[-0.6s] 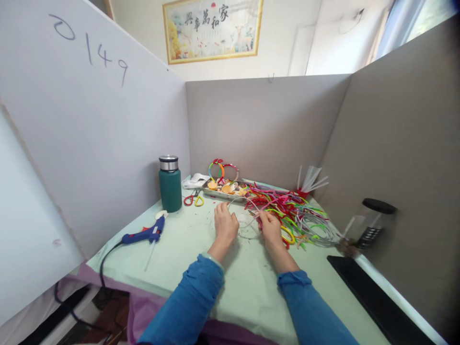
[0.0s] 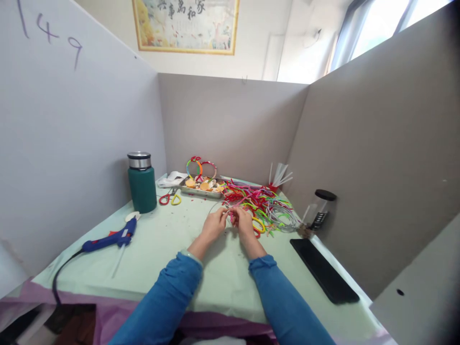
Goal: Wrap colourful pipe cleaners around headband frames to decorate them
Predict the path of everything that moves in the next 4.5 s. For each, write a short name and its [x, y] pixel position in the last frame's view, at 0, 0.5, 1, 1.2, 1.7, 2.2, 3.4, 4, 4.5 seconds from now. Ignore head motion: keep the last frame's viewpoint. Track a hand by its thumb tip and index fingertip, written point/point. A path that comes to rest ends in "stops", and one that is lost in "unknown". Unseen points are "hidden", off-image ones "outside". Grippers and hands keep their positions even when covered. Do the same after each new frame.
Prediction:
thin white headband frame: [216, 205] [205, 201] [217, 206] [217, 207] [222, 211] [222, 213] [222, 218] stops
right hand: [235, 207]/[230, 212] [231, 210]/[230, 209] [233, 210]/[232, 207] [233, 211]/[230, 206] [229, 215]/[226, 215] stops

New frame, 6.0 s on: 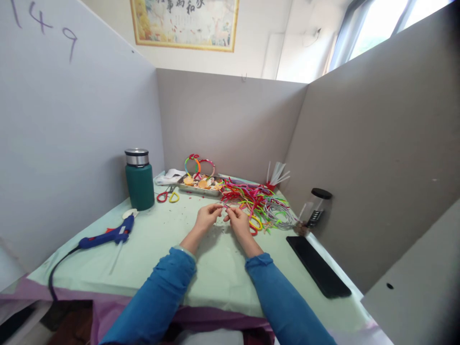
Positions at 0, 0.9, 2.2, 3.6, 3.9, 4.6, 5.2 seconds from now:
thin white headband frame: [221, 215] [221, 217] [224, 219] [225, 220] [224, 220] [214, 202] [203, 201]
pink pipe cleaner: [230, 206] [230, 206] [230, 206] [230, 207] [232, 206] [240, 206] [232, 208]
left hand: [223, 210]/[224, 208] [218, 207]/[222, 201] [224, 211]/[226, 210] [222, 211]/[228, 208] [222, 208]/[225, 201] [236, 220]/[241, 218] [223, 209]/[227, 212]
right hand: [228, 209]/[226, 213] [228, 210]/[225, 212] [230, 208]/[228, 210] [229, 209]/[226, 206] [231, 207]/[231, 208] [234, 209]/[235, 210] [230, 209]/[229, 211]

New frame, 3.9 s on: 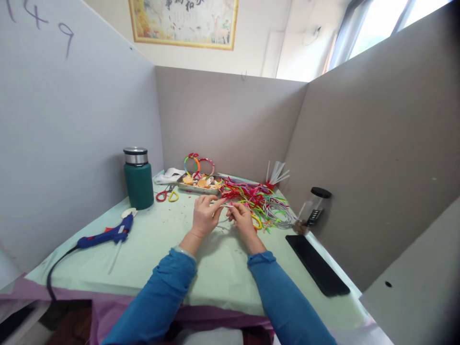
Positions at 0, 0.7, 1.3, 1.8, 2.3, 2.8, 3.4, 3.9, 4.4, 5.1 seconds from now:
thin white headband frame: [224, 219] [214, 201] [203, 200] [214, 204] [206, 209] [208, 206] [219, 215] [219, 216] [219, 215] [220, 211]
left hand: [221, 207]/[225, 200] [236, 219]/[241, 217] [223, 208]/[226, 211] [222, 208]/[225, 209] [221, 211]/[224, 210] [224, 211]/[225, 212] [222, 208]/[222, 213] [220, 206]/[218, 212] [221, 207]/[219, 212] [222, 209]/[221, 215]
right hand: [231, 206]/[231, 207] [234, 208]/[235, 209] [229, 208]/[229, 210] [230, 208]/[229, 210] [227, 210]/[225, 216] [227, 211]/[225, 217] [226, 211]/[224, 215] [226, 210]/[227, 213] [224, 210]/[222, 218] [232, 206]/[231, 207]

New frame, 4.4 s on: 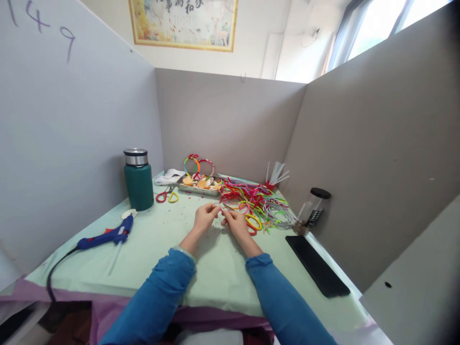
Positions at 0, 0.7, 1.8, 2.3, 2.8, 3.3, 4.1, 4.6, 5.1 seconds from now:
thin white headband frame: [218, 216] [219, 212] [217, 217] [203, 214] [204, 211] [204, 212] [204, 212] [206, 209] [211, 206]
left hand: [220, 207]/[219, 213] [222, 210]/[221, 216] [227, 218]/[224, 223] [222, 215]/[224, 216] [224, 216]/[224, 216] [223, 215]/[223, 217] [223, 214]/[220, 220] [224, 214]/[221, 220] [222, 212]/[222, 216]
right hand: [224, 211]/[222, 219] [231, 206]/[231, 208] [225, 213]/[226, 219] [224, 213]/[223, 217] [228, 209]/[226, 214] stops

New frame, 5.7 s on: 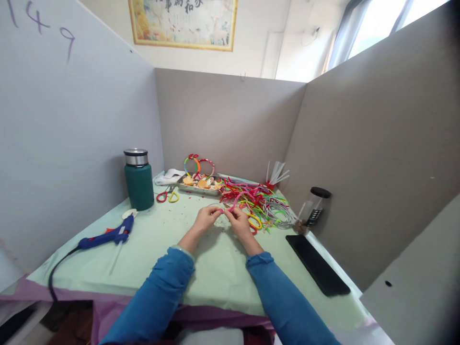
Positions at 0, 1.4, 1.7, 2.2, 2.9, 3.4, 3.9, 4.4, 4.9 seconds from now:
thin white headband frame: [214, 207] [218, 213] [219, 215] [219, 215] [219, 216] [216, 206] [212, 203] [213, 204] [208, 200]
pink pipe cleaner: [236, 200] [243, 192] [246, 194] [246, 196] [243, 204] [239, 207] [236, 210] [236, 209] [233, 207]
left hand: [222, 211]/[223, 214] [221, 210]/[223, 213] [221, 209]/[222, 214] [222, 210]/[222, 213] [222, 209]/[223, 211] [226, 213]/[228, 213] [229, 218]/[230, 219] [227, 216]/[227, 218] [225, 222]/[227, 223]

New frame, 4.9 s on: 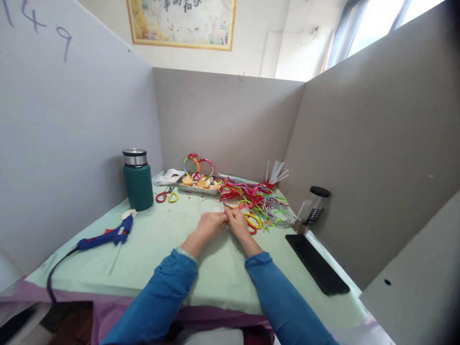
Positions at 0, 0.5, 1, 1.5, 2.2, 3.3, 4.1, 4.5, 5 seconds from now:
thin white headband frame: [208, 200] [208, 201] [209, 205] [208, 212] [222, 219] stops
pink pipe cleaner: [233, 207] [228, 205] [228, 205] [231, 201] [232, 203] [230, 197] [239, 199] stops
left hand: [225, 222]/[227, 223] [225, 222]/[228, 223] [228, 226]/[229, 226] [227, 225]/[227, 224] [228, 222]/[226, 217] [223, 213]/[224, 214] stops

